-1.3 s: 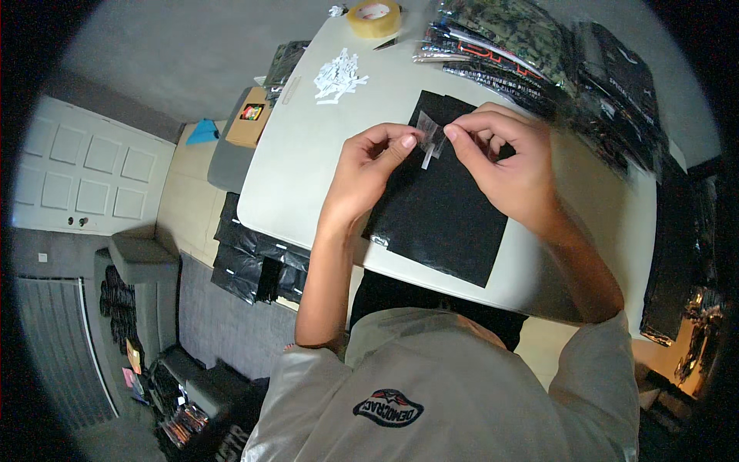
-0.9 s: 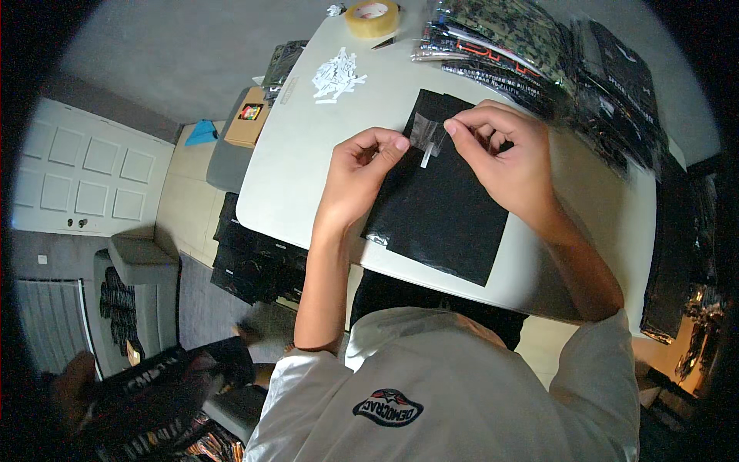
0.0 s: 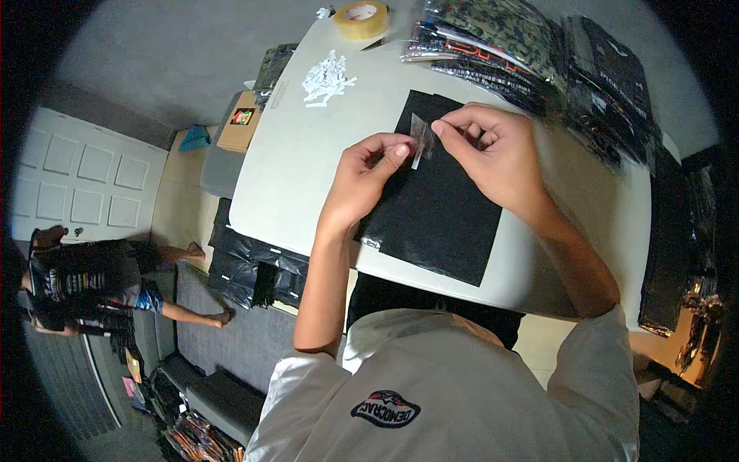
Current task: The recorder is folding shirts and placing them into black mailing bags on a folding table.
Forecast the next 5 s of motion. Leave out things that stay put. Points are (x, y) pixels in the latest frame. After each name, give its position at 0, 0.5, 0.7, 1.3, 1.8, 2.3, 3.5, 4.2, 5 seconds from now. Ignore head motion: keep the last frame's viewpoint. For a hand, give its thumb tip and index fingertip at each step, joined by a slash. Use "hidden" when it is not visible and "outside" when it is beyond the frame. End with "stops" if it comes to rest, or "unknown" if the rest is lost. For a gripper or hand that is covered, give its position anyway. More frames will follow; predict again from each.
black mailing bag with white label: (439, 194) (439, 194) (439, 194) (439, 194) (439, 194) (439, 194) (439, 194) (439, 194) (460, 190)
piece of clear tape: (421, 136) (422, 140) (416, 144) (413, 152) (414, 151) (415, 153) hidden hidden hidden
left hand: (409, 146)/(414, 143) (399, 154)/(405, 155) (395, 157)/(401, 157) (395, 157)/(391, 167) (402, 162)/(393, 167) (403, 162)/(392, 167) (385, 156)/(371, 159) (376, 161)/(364, 167) (410, 166)/(374, 160)
right hand: (439, 132)/(442, 131) (439, 127)/(443, 129) (435, 132)/(440, 134) (430, 140)/(436, 143) (432, 141)/(439, 141) (430, 145)/(439, 141) (402, 215)/(414, 151) (409, 203)/(410, 154) (473, 105)/(474, 92)

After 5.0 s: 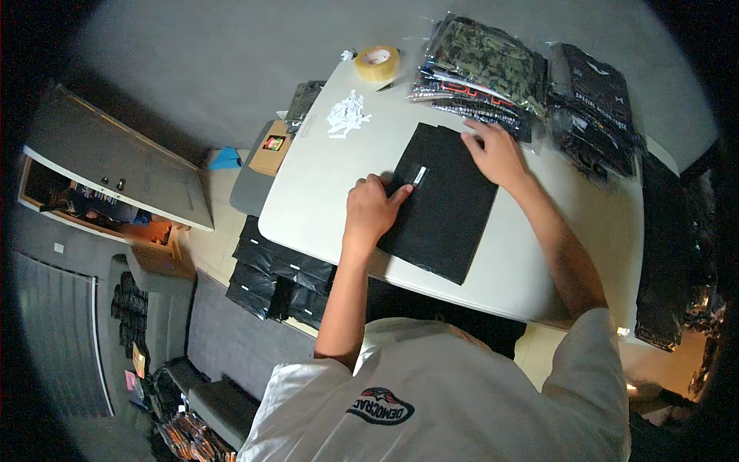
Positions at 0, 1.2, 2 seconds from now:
black mailing bag with white label: (440, 201) (433, 214) (273, 265)
left hand: (411, 190)/(381, 184) (415, 186)/(409, 181) (254, 276)/(258, 275)
right hand: (465, 137)/(467, 125) (457, 145)/(475, 149) (409, 218)/(421, 219)

